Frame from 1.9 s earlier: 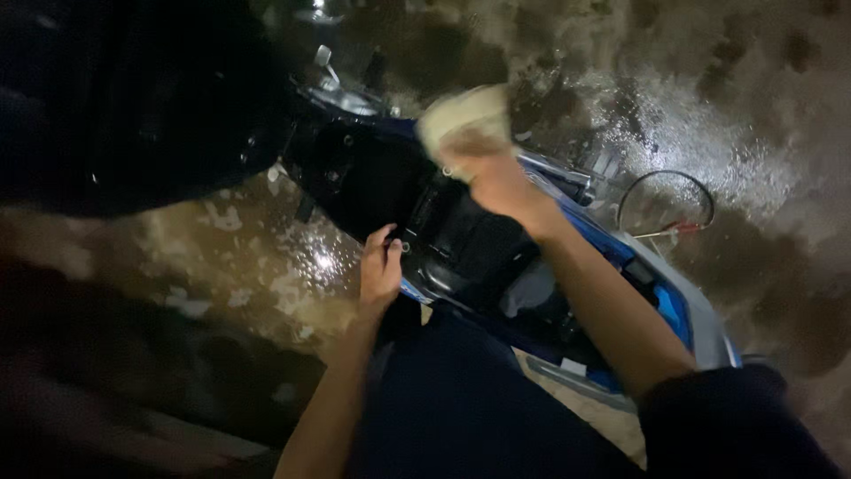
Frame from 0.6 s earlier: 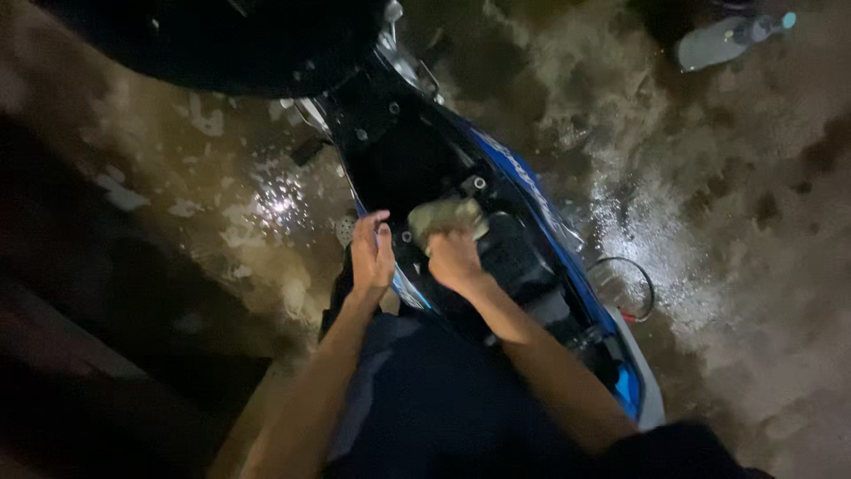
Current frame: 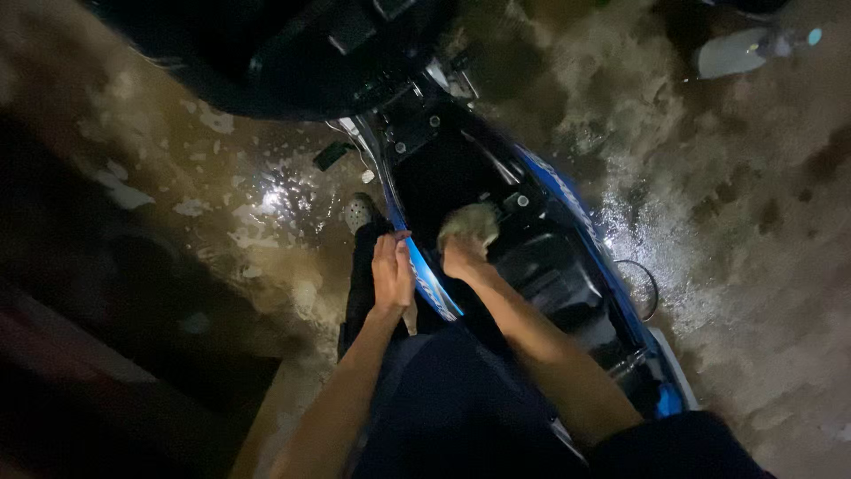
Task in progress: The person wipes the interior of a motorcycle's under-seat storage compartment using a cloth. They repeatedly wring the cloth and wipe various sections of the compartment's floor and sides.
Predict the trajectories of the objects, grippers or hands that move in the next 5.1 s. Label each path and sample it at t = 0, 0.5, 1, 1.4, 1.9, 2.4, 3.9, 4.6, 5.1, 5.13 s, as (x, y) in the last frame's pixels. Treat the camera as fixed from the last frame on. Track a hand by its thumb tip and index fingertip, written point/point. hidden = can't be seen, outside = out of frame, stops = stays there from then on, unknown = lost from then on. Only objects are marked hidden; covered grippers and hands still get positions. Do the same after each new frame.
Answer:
pale yellow cloth: (469, 225) (485, 176) (436, 171) (457, 147) (441, 197) (447, 213) (412, 55) (405, 35) (416, 106) (411, 101)
left hand: (399, 242)/(407, 233) (442, 231)/(436, 217) (406, 204)/(406, 188) (411, 204)/(411, 191) (410, 240)/(402, 227) (424, 227)/(421, 213) (363, 75)/(375, 53) (353, 82)/(367, 43) (336, 61)/(355, 28) (335, 61)/(356, 28)
right hand: (449, 253)/(449, 237) (483, 212)/(468, 191) (432, 194)/(428, 177) (469, 165)/(467, 143) (439, 169)/(444, 166) (461, 209)/(451, 201) (366, 120)/(382, 66) (394, 70)/(407, 25) (414, 110)/(419, 82) (408, 105)/(412, 79)

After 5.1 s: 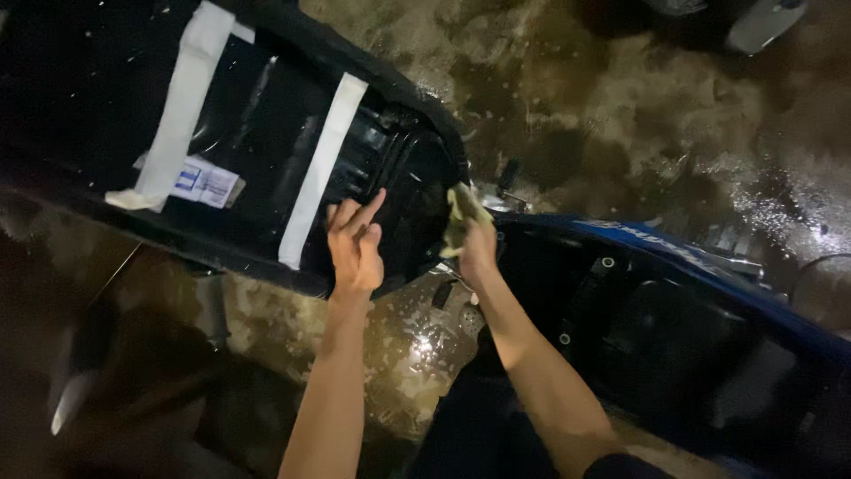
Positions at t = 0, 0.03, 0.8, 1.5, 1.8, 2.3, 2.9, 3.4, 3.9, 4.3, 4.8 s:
pale yellow cloth: (460, 216) (454, 214) (472, 168) (465, 227) (449, 225) (447, 198) (442, 264) (434, 262) (466, 223) (389, 217) (437, 150)
left hand: (371, 221)/(380, 193) (371, 221)/(380, 193) (376, 214)/(396, 189) (380, 228)/(388, 202) (391, 236)/(395, 208) (383, 230)/(390, 205) (381, 231)/(391, 207) (376, 238)/(390, 210) (374, 239)/(386, 213) (366, 239)/(343, 194) (377, 242)/(366, 197)
right hand: (459, 220)/(455, 198) (452, 219)/(448, 199) (456, 221)/(467, 173) (466, 243)/(470, 218) (441, 263)/(445, 224) (440, 246)/(445, 203) (432, 293)/(424, 278) (430, 288)/(424, 253) (462, 223)/(465, 190) (367, 277)/(358, 242) (450, 182)/(441, 150)

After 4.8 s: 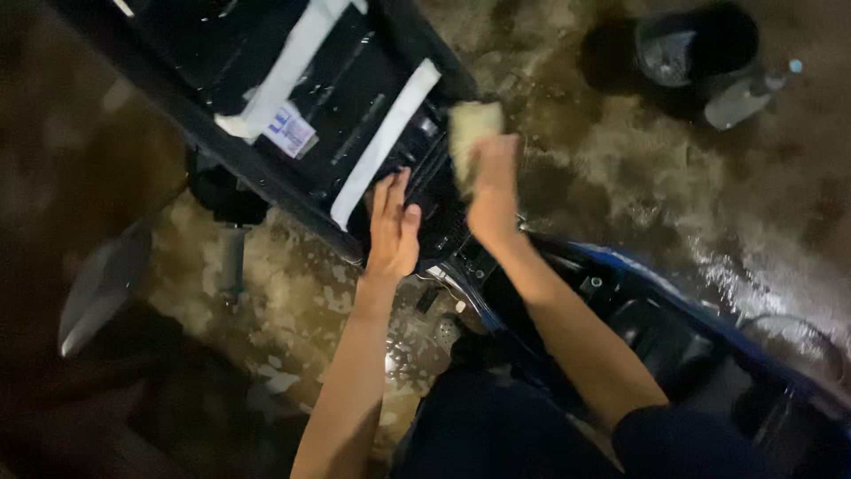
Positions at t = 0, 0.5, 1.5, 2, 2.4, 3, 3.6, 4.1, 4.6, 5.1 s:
pale yellow cloth: (473, 138) (428, 261) (467, 271) (460, 258) (558, 201) (680, 300) (575, 196) (551, 289) (507, 254) (583, 227)
black plastic hinged compartment lid: (441, 206) (441, 206) (444, 194) (439, 199) (482, 210) (547, 255) (540, 260) stops
left hand: (415, 204)/(405, 168) (402, 205)/(407, 167) (412, 213)/(413, 188) (404, 223)/(409, 194) (466, 244)/(469, 221) (595, 322)/(598, 302) (581, 326)/(573, 309) (559, 304)/(553, 287) (513, 308)/(484, 292) (578, 291)/(565, 280)
right hand: (480, 170)/(478, 138) (450, 287)/(449, 270) (470, 269)/(468, 259) (449, 270)/(454, 250) (567, 217)/(566, 210) (693, 317)/(691, 291) (574, 227)/(572, 197) (581, 317)/(581, 315) (535, 293)/(498, 280) (610, 231)/(582, 224)

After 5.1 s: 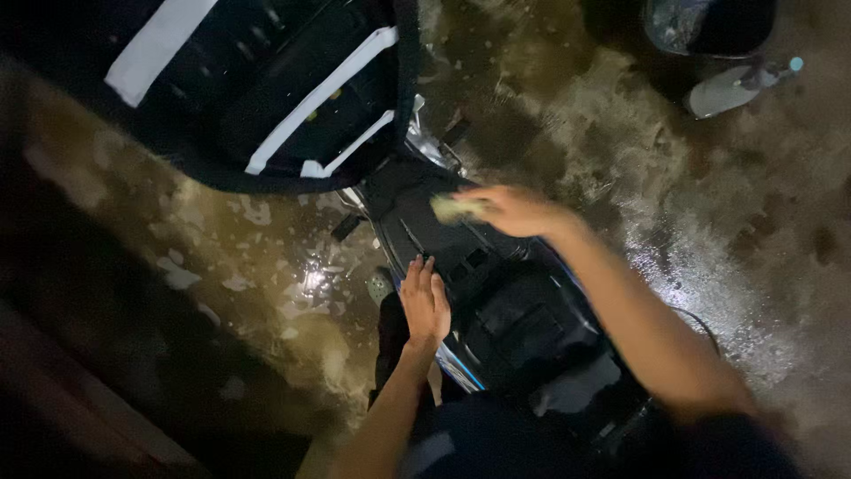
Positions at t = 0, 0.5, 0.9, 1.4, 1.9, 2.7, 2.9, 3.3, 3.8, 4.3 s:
pale yellow cloth: (456, 208) (486, 270) (475, 158) (445, 303) (476, 226) (417, 218) (436, 194) (464, 262) (449, 230) (412, 199)
left hand: (436, 274)/(432, 258) (450, 276)/(449, 257) (376, 267)/(384, 256) (415, 296)/(417, 276) (414, 281)/(408, 254) (402, 287)/(403, 269) (403, 279)/(403, 261) (414, 284)/(410, 262) (413, 287)/(409, 264) (393, 283)/(392, 267)
right hand: (479, 219)/(458, 204) (472, 308)/(468, 278) (468, 192)/(457, 170) (454, 322)/(433, 309) (465, 262)/(456, 227) (417, 248)/(407, 216) (440, 217)/(433, 178) (476, 274)/(460, 244) (457, 247)/(441, 224) (418, 206)/(411, 188)

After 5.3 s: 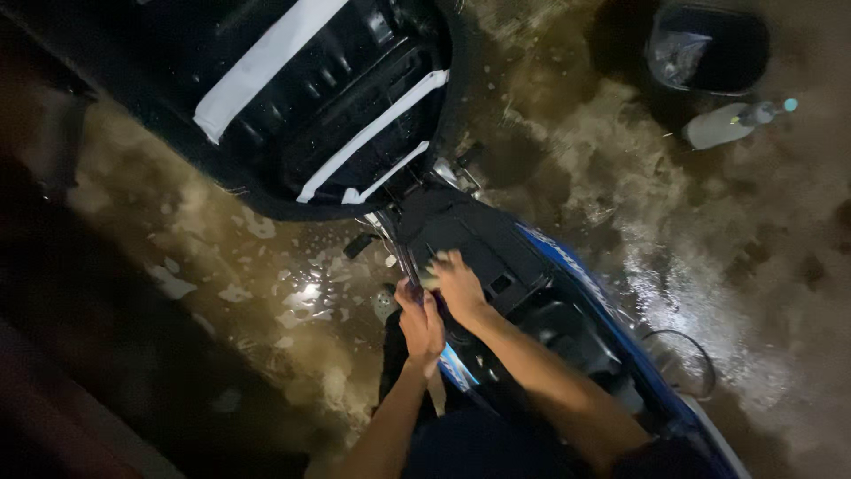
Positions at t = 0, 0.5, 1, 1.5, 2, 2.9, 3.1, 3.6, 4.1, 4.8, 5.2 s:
pale yellow cloth: (433, 275) (449, 283) (447, 277) (515, 271) (543, 276) (479, 319) (482, 338) (461, 322) (403, 164) (327, 247) (365, 202)
left hand: (428, 291)/(404, 276) (429, 291)/(408, 275) (432, 290)/(415, 276) (468, 308)/(458, 290) (464, 320)/(459, 304) (433, 336)/(428, 323) (455, 324)/(449, 309) (449, 275)/(448, 256) (309, 169)/(315, 137) (324, 176)/(328, 140) (325, 179)/(328, 141)
right hand: (441, 276)/(434, 263) (454, 293)/(448, 275) (451, 279)/(444, 267) (519, 282)/(508, 269) (542, 280)/(542, 267) (483, 348)/(479, 336) (492, 339)/(489, 334) (469, 328)/(464, 311) (397, 188)/(411, 174) (333, 256)/(337, 242) (365, 211)/(375, 197)

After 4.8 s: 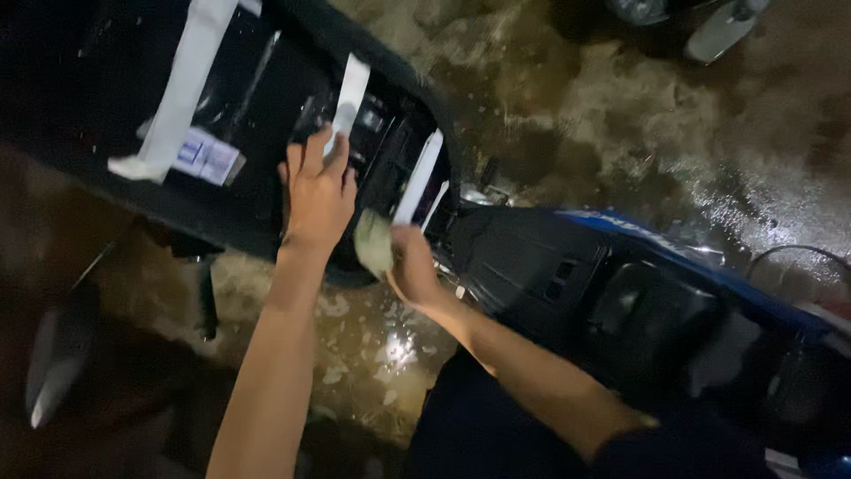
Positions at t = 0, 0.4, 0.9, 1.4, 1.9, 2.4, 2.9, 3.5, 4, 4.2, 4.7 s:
pale yellow cloth: (375, 242) (396, 190) (374, 135) (355, 116) (315, 79) (304, 100) (315, 106) (292, 151) (401, 114) (367, 134) (371, 153)
left hand: (352, 173)/(344, 136) (353, 176)/(345, 137) (345, 177)/(348, 156) (321, 176)/(305, 138) (340, 190)/(334, 187) (335, 205)/(330, 199) (337, 197)/(331, 193) (353, 241)/(311, 211) (352, 189)/(332, 179) (329, 188)/(317, 178) (317, 181)/(308, 173)
right hand: (383, 249)/(383, 234) (400, 199)/(404, 182) (398, 168)/(395, 138) (379, 139)/(376, 118) (338, 107)/(334, 80) (325, 124)/(326, 98) (323, 138)/(324, 85) (305, 178)/(296, 157) (402, 150)/(395, 133) (395, 147)/(395, 129) (393, 187)/(384, 155)

